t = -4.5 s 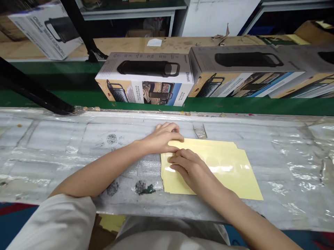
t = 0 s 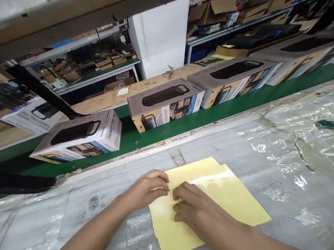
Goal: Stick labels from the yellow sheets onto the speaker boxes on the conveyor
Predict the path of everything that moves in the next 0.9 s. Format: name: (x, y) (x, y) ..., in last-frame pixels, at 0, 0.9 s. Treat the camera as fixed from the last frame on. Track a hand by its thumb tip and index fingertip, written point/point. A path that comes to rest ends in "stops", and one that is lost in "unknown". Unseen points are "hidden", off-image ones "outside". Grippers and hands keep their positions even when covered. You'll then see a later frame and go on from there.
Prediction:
left hand: (166, 192)/(169, 196) (165, 170)/(171, 175)
right hand: (177, 210)/(176, 217) (197, 158)/(200, 161)

